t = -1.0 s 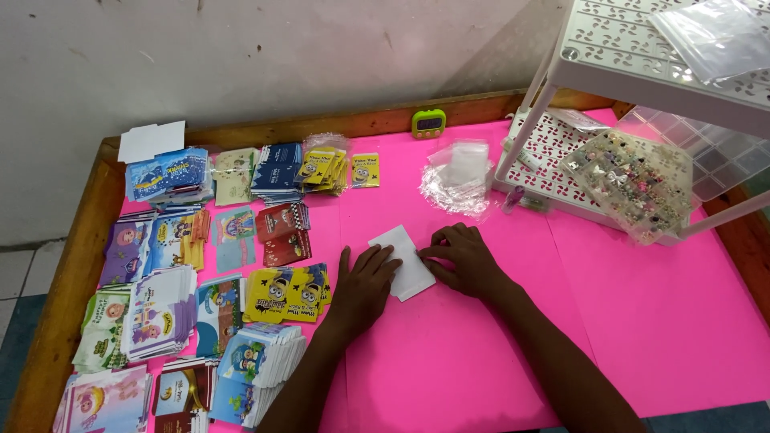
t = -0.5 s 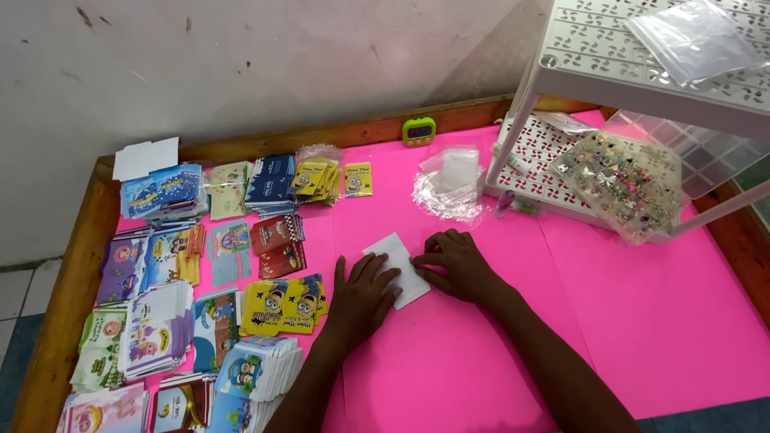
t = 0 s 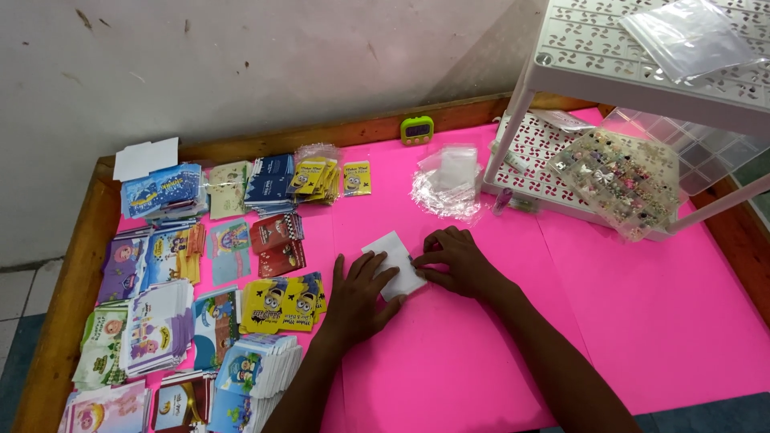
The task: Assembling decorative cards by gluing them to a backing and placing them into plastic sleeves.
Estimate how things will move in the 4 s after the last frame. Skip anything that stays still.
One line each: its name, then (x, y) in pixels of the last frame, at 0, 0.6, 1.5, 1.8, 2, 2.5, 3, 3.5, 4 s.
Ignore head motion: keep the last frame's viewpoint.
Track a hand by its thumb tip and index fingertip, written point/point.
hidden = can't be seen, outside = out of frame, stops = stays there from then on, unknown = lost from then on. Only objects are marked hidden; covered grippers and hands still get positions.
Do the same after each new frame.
left hand: (403, 296)/(397, 271) (399, 291)/(396, 271) (395, 289)/(368, 252) (400, 290)/(381, 247) (399, 290)/(387, 248) (398, 297)/(396, 291) (400, 294)/(402, 273) (389, 287)/(385, 270) (392, 285)/(386, 261)

